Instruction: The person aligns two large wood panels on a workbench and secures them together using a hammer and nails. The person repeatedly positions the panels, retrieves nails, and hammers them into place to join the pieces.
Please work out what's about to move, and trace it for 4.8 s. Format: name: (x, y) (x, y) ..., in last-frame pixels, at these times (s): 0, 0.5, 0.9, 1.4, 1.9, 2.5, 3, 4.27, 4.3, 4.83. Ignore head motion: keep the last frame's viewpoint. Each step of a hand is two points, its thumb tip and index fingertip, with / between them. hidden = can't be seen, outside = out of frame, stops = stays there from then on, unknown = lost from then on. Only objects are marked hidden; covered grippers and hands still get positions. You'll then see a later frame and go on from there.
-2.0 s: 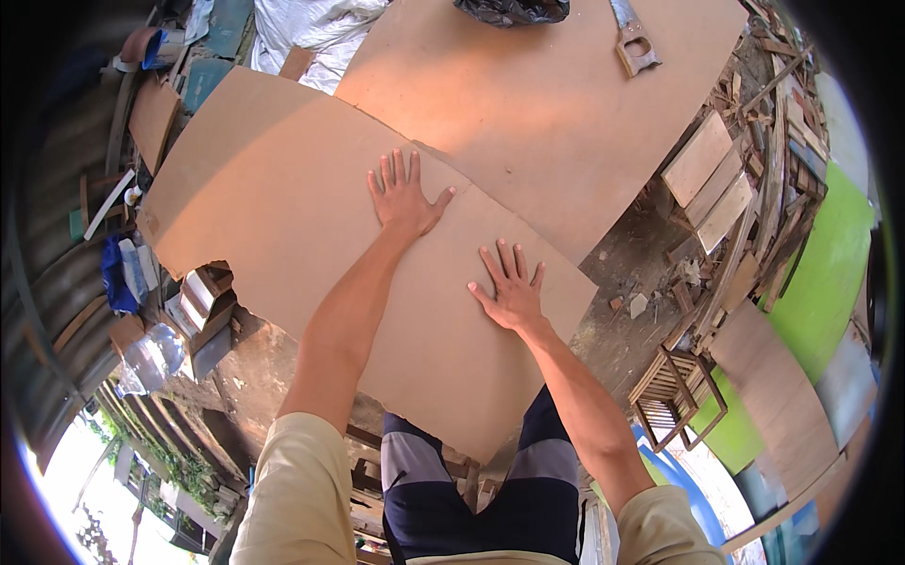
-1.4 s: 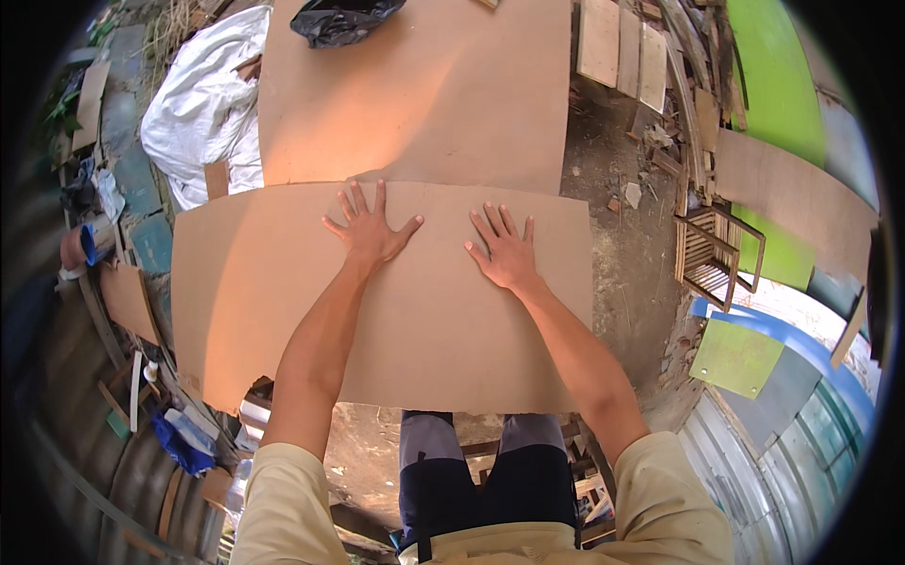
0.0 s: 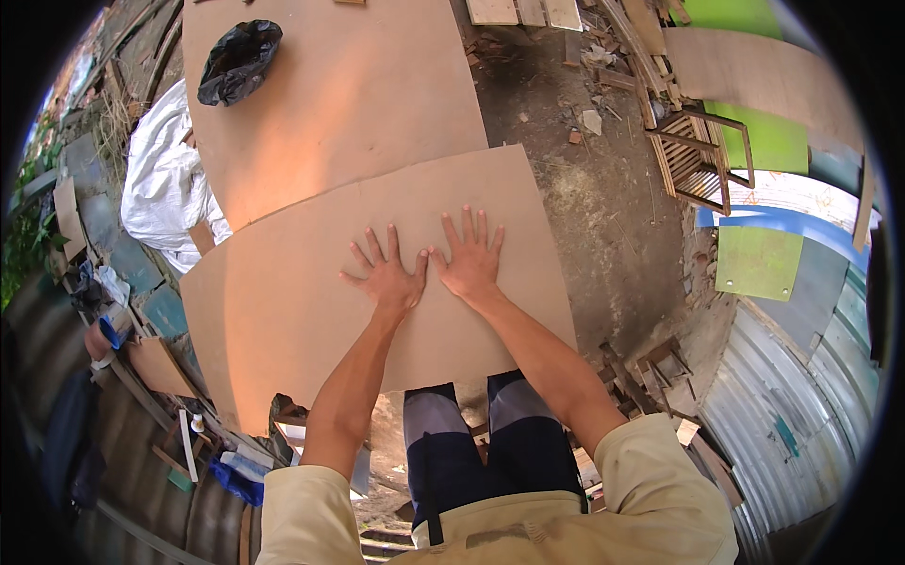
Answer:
left hand: (426, 254)/(389, 226) (425, 253)/(387, 225) (424, 251)/(386, 223) (388, 259)/(353, 233) unknown
right hand: (434, 248)/(448, 212) (471, 202)/(488, 172) (509, 210)/(535, 182) (480, 219)/(504, 186) (498, 209)/(499, 206) (498, 203)/(495, 206) (516, 294)/(532, 282) (512, 317)/(524, 286) (512, 318)/(525, 288) (456, 232)/(476, 190)

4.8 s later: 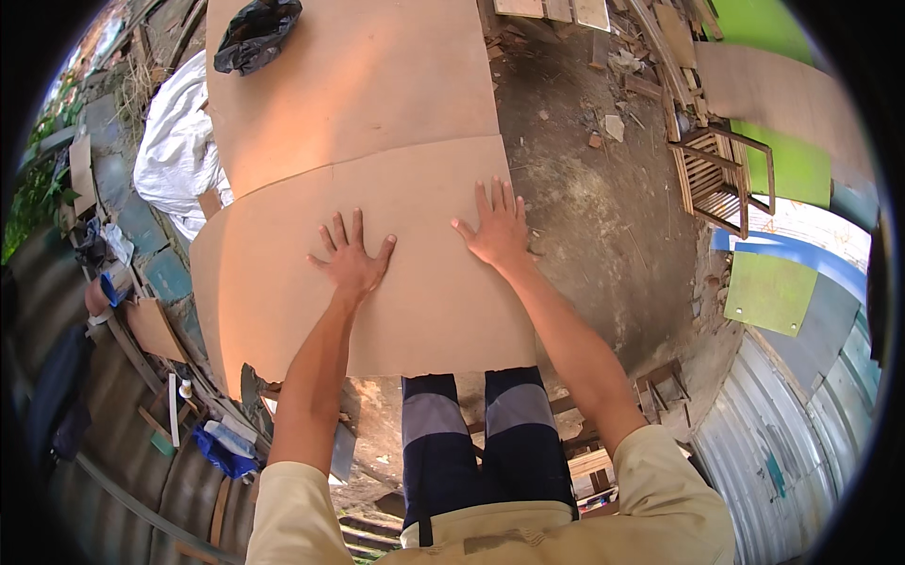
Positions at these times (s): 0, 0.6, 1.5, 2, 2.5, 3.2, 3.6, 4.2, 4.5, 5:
large brown plywood panel: (368, 268) (372, 264) (331, 274) (300, 280) (288, 282) (283, 282) (294, 282) (296, 280) stops
right hand: (457, 222)/(482, 181) (506, 240)/(518, 210) (385, 274)/(401, 236) (408, 258)/(427, 227) (290, 260)/(298, 233) (262, 254)/(275, 226) unknown

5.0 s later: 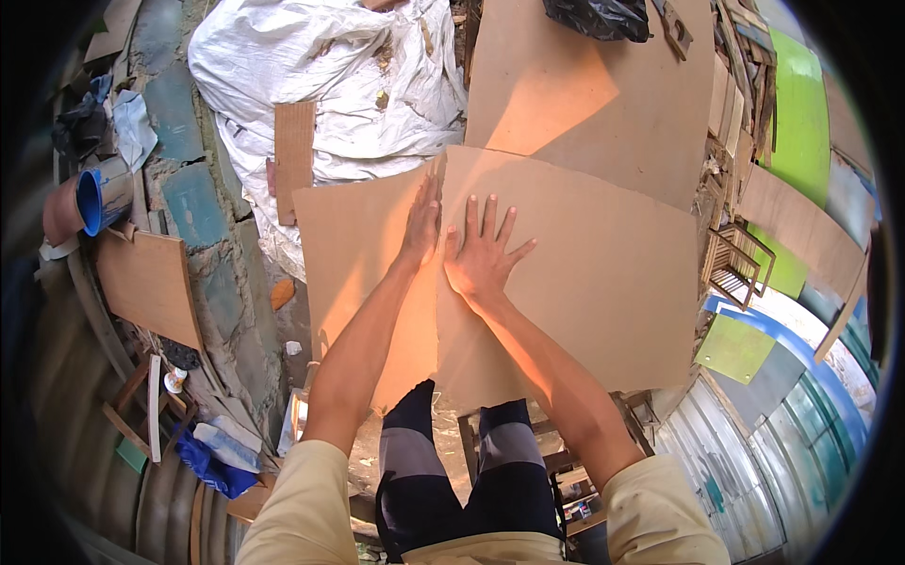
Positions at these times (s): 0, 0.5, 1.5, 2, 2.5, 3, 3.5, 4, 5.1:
large brown plywood panel: (498, 275) (499, 278) (477, 281) (437, 306) (433, 306) (483, 310) (583, 328) (815, 456) (764, 506)
left hand: (432, 200)/(432, 177) (434, 260)/(432, 231) (402, 359)/(405, 354) (409, 390)/(403, 377) (414, 390)/(398, 377) (424, 411)/(421, 399) (459, 428)/(465, 410) (718, 538)/(746, 482) unknown
right hand: (453, 228)/(475, 198) (455, 237)/(478, 204) (448, 289)/(463, 252) (458, 295)/(471, 258) unknown

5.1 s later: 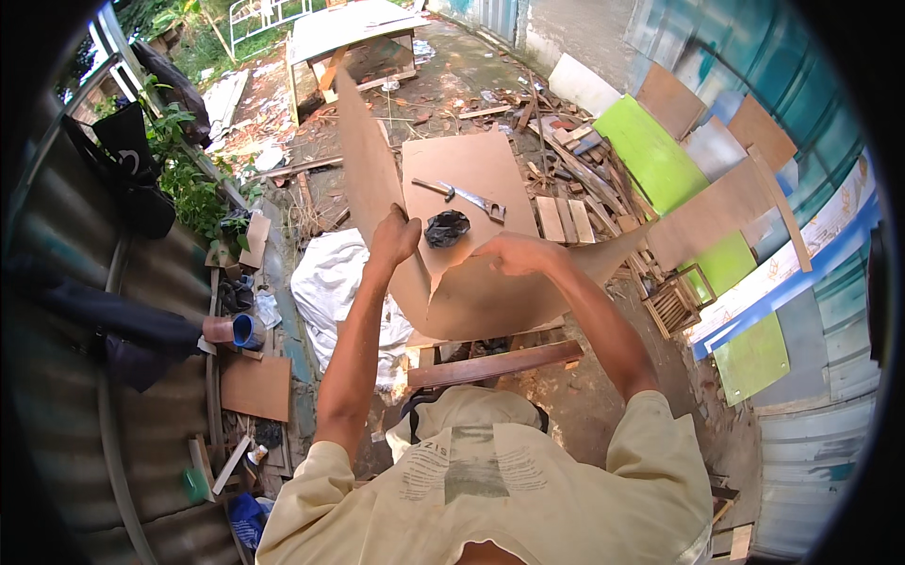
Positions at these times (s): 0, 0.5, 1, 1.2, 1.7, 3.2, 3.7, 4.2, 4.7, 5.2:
large brown plywood panel: (488, 294) (483, 316) (501, 308) (479, 291) (502, 296) (639, 318) (623, 302) (550, 288) (492, 356) (495, 370)
brown plywood offcut with tape patch: hidden hidden (406, 300) (396, 297) (412, 279) (536, 145) (590, 237) stops
left hand: (411, 222)/(399, 219) (441, 227)/(427, 240) (399, 344)/(381, 346) (387, 345)/(378, 346) (362, 312)/(383, 310) (547, 184)/(538, 185) (584, 190)/(561, 181) (469, 230)/(485, 241) (407, 389)/(401, 372) (406, 400)/(401, 389)
right hand: (495, 269)/(468, 257) (476, 284)/(452, 272) (494, 251)/(480, 235) (491, 233)/(477, 217) (545, 241)/(529, 220) (693, 359)/(701, 348) (680, 339)/(685, 328) (528, 336)/(516, 306) (432, 425)/(427, 407) (567, 380)/(593, 376)

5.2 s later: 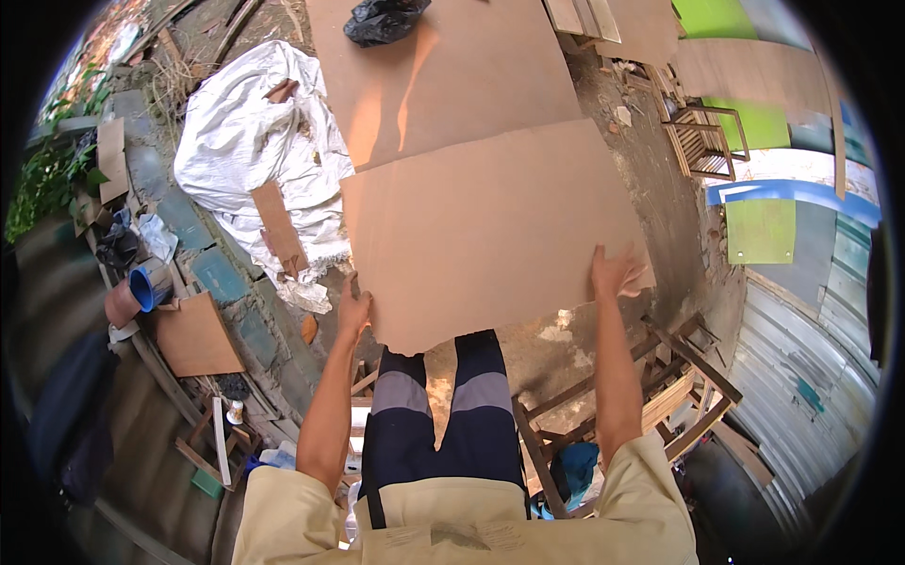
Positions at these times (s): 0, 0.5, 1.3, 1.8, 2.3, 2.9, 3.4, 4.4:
large brown plywood panel: (492, 229) (475, 217) (481, 235) (481, 225) (488, 223) (489, 220) (484, 221) (479, 228)
left hand: (366, 295)/(354, 274) (350, 218)/(322, 220) (367, 230)/(327, 224) (413, 193)/(379, 178) (443, 169)/(404, 153) (478, 162)/(450, 140) (477, 164)/(450, 143) unknown
right hand: (597, 244)/(630, 241) (603, 189)/(618, 187) (546, 151)/(560, 135) (538, 139)/(553, 123) (538, 132)/(552, 117) (512, 135)/(536, 118) (528, 142)/(551, 124) (551, 142)/(579, 130)

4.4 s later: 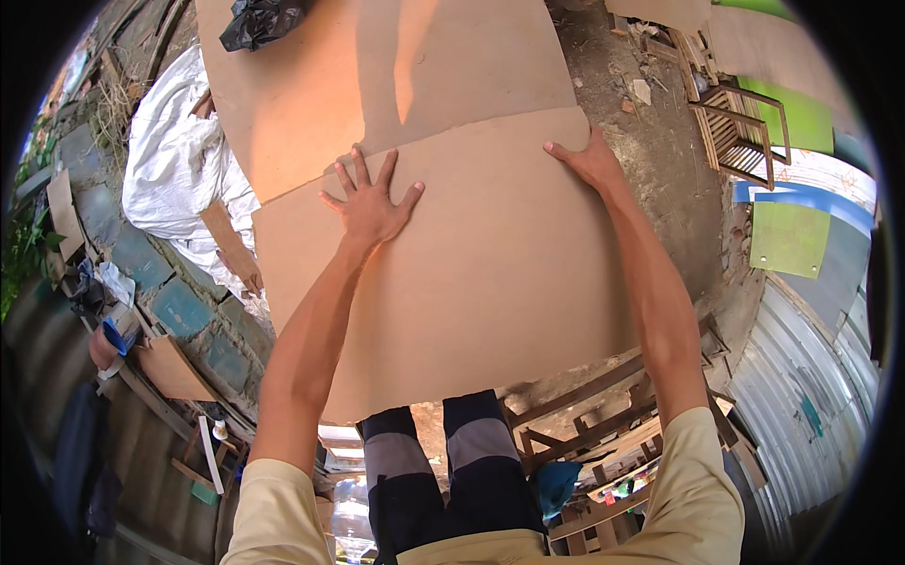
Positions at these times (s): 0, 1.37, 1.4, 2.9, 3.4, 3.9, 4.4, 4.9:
large brown plywood panel: (445, 261) (439, 265) (444, 267) (450, 256) (449, 257) (467, 252) (459, 255) hidden
right hand: (547, 147)/(590, 126) (571, 134)/(602, 139) (572, 137)/(602, 143) (550, 141)/(565, 117) (515, 141)/(554, 115) (491, 161)/(530, 129) (485, 157)/(527, 124) unknown

